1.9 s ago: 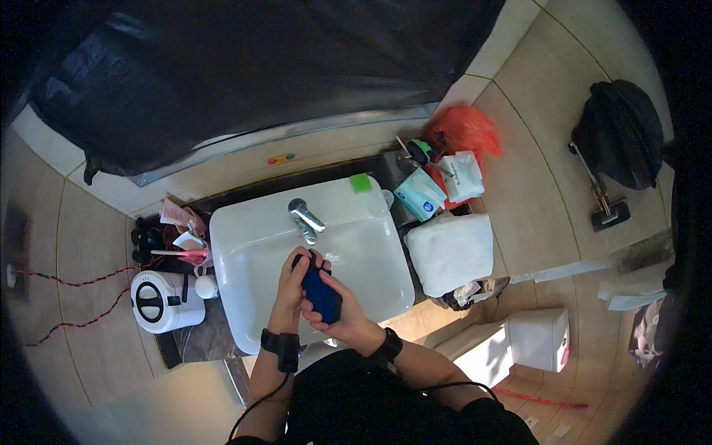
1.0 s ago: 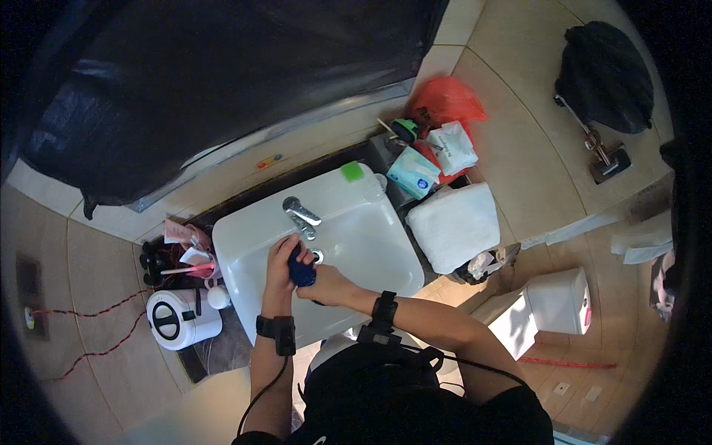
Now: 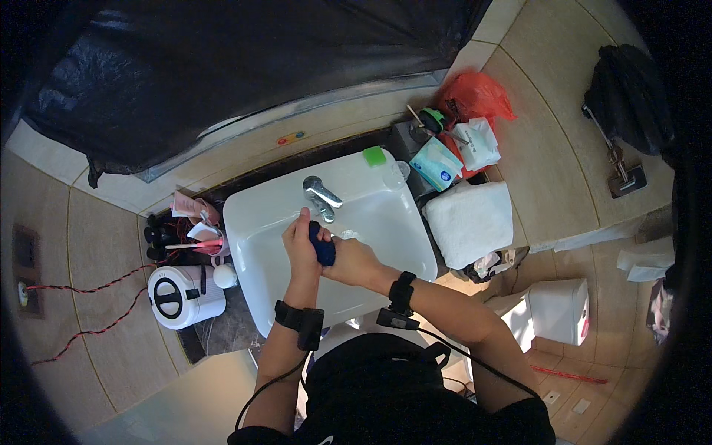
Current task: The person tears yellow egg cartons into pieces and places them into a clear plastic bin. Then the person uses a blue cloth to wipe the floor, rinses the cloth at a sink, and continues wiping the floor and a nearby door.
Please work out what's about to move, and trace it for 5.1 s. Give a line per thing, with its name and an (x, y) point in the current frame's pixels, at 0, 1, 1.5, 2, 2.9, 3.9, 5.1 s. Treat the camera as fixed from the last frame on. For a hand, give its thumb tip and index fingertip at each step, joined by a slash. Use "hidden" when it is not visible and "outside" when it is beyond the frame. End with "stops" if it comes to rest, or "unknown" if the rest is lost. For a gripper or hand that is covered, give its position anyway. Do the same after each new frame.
blue microfiber cloth: (323, 247) (331, 250) (346, 252) (351, 278) (338, 279) (325, 261) (381, 293)
left hand: (304, 207)/(312, 226) (310, 208)/(324, 220) (316, 221)/(330, 198) (322, 240)/(338, 225) (322, 215)/(320, 244) (309, 218)/(318, 244) (382, 293)/(384, 288)
right hand: (318, 268)/(333, 250) (329, 271)/(345, 246) (347, 247)/(343, 265) (369, 259)/(329, 291) (326, 293)/(323, 295) (316, 279)/(327, 255) (369, 330)/(392, 313)

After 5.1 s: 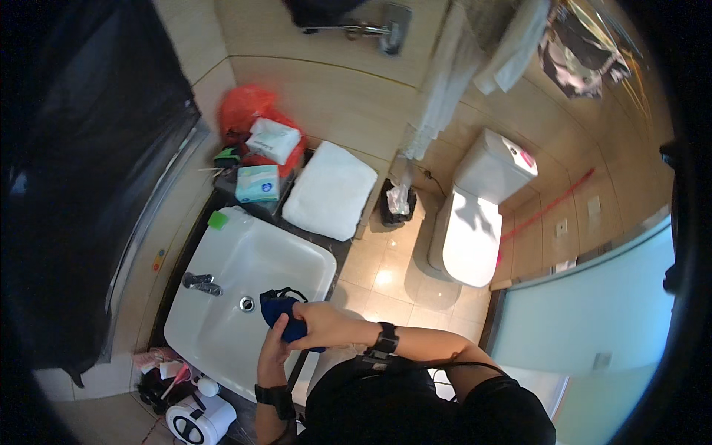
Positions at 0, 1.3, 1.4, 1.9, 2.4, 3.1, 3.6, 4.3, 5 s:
blue microfiber cloth: (284, 315) (529, 337) (536, 327) (537, 356) (536, 402) (545, 436) (577, 432) (592, 404) (604, 409)
left hand: (283, 315)/(293, 307) (531, 306)/(533, 317) (539, 311)/(539, 324) (545, 352)/(546, 365) (541, 405)/(535, 411) (552, 430)/(550, 434) (579, 433)/(571, 438) (597, 405)/(597, 400) (609, 397)/(608, 398)
right hand: (294, 348)/(303, 322) (513, 385)/(514, 383) (517, 384)/(515, 379) (539, 363)/(537, 357) (532, 406)/(530, 400) outside/(536, 444) (578, 436)/(576, 435) (584, 419)/(585, 421) (600, 417)/(599, 414)

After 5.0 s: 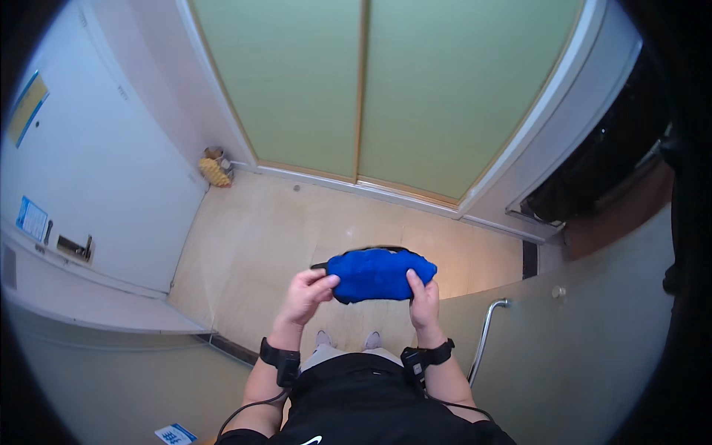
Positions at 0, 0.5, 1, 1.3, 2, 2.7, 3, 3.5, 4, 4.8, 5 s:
blue microfiber cloth: (378, 275) (364, 303) (352, 312) (340, 286) (426, 309) (539, 323) (580, 325) (642, 315) hidden hidden hidden
left hand: (335, 279)/(340, 275) (374, 286)/(376, 246) (361, 302)/(364, 284) (315, 241)/(320, 235) (402, 267)/(414, 261) (517, 251)/(520, 245) (574, 275)/(585, 236) (630, 295)/(645, 283) unknown
right hand: (410, 272)/(401, 266) (385, 280)/(369, 281) (373, 323)/(362, 297) (382, 322)/(378, 308) (463, 369)/(464, 368) (548, 387)/(550, 381) (546, 360)/(569, 371) (621, 340)/(646, 347) unknown

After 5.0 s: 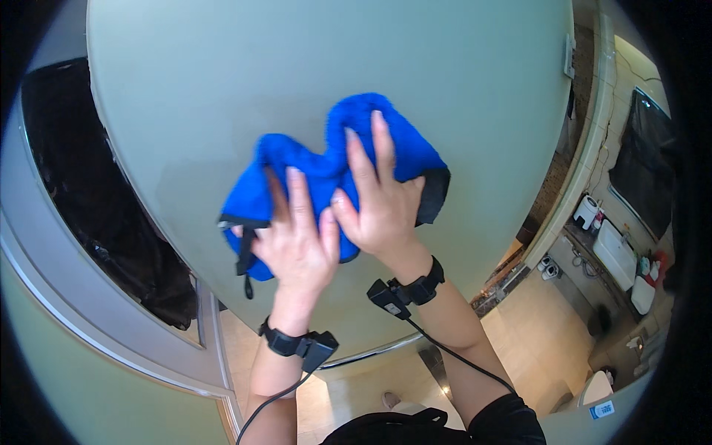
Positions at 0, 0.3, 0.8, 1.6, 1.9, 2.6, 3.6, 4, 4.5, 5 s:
blue microfiber cloth: (328, 184) (379, 250) (432, 162) (513, 154) (472, 248) (475, 221) (507, 237) (494, 197) (468, 153) (463, 133)
left hand: (325, 211)/(288, 173) (375, 273)/(368, 245) (410, 179)/(388, 138) (509, 168)/(506, 138) (473, 262)/(474, 241) (457, 243)/(448, 214) (506, 243)/(510, 238) (493, 205)/(497, 196) (470, 145)/(472, 140) (457, 132)/(457, 128)
right hand: (341, 193)/(350, 134) (380, 264)/(399, 229) (427, 178)/(445, 129) (515, 166)/(520, 135) (469, 261)/(475, 238) (476, 234)/(489, 205) (509, 239)/(502, 226) (502, 194)/(486, 190) (467, 160)/(461, 163) (464, 131)/(463, 133)

